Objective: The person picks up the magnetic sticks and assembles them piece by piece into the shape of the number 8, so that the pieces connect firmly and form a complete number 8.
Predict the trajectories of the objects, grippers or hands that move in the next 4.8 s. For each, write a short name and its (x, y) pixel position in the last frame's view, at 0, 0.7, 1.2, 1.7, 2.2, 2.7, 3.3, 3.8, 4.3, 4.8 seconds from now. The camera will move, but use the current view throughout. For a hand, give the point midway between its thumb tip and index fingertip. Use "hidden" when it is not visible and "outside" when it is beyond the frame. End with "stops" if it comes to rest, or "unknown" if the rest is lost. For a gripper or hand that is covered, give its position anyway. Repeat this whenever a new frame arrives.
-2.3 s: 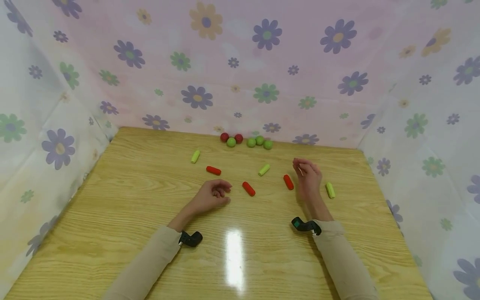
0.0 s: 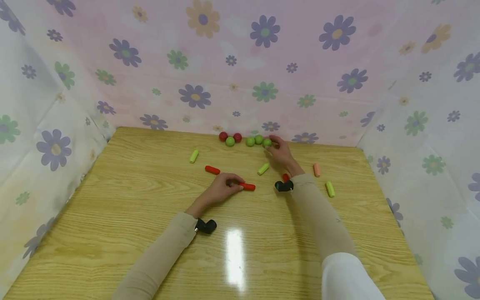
red magnetic stick: (247, 187) (247, 187) (246, 187) (246, 186) (245, 187) (242, 191) (242, 187) (247, 182) (252, 176) (251, 171)
green magnetic ball: (267, 142) (267, 143) (269, 144) (268, 146) (271, 148) (277, 148) (270, 151) (265, 149) (262, 150) (260, 151)
left hand: (248, 186) (248, 186) (247, 186) (247, 185) (246, 187) (242, 191) (242, 187) (248, 181) (252, 176) (251, 171)
right hand: (274, 141) (273, 141) (273, 142) (272, 144) (276, 145) (281, 147) (274, 149) (269, 149) (267, 149) (264, 150)

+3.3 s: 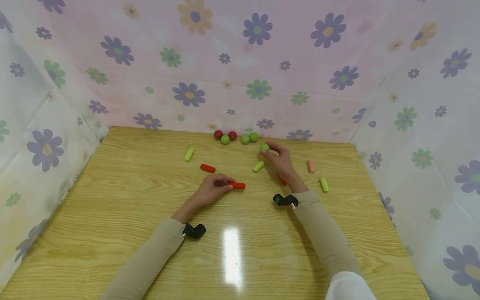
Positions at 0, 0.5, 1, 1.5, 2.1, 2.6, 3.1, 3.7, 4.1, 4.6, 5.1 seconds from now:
red magnetic stick: (238, 185) (243, 180) (247, 174) (246, 169) (243, 162) (241, 157) stops
green magnetic ball: (265, 148) (260, 147) (257, 147) (255, 149) (256, 147) (255, 149) (255, 151) stops
left hand: (238, 185) (243, 179) (248, 173) (246, 168) (243, 162) (241, 156) stops
right hand: (269, 146) (264, 146) (262, 147) (259, 148) (260, 146) (261, 148) (259, 149) stops

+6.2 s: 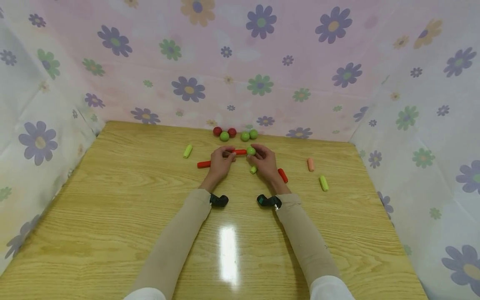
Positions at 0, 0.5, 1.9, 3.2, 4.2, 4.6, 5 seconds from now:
left hand: (240, 151) (239, 151) (226, 149) (217, 136) (222, 128) stops

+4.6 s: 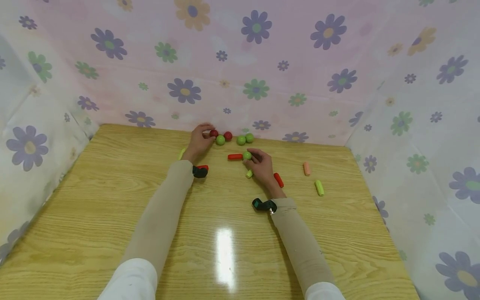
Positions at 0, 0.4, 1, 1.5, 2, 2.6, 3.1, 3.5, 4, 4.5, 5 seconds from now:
red magnetic ball: (214, 133) (212, 134) (207, 135) (210, 140) (217, 145) (218, 149) (220, 152) stops
left hand: (218, 133) (217, 132) (212, 134) (215, 139) (221, 145) (223, 148) (224, 153) stops

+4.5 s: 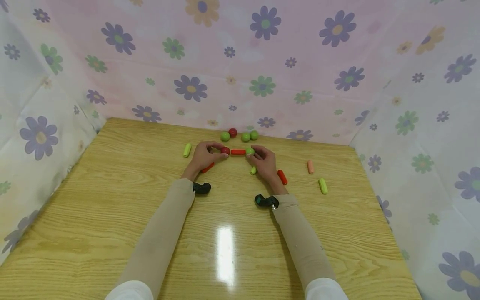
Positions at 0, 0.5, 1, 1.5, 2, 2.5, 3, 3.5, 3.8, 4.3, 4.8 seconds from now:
left hand: (230, 152) (230, 152) (230, 152) (230, 151) (229, 151) (229, 150) (223, 145) (219, 153) (216, 162) (216, 169) (220, 166)

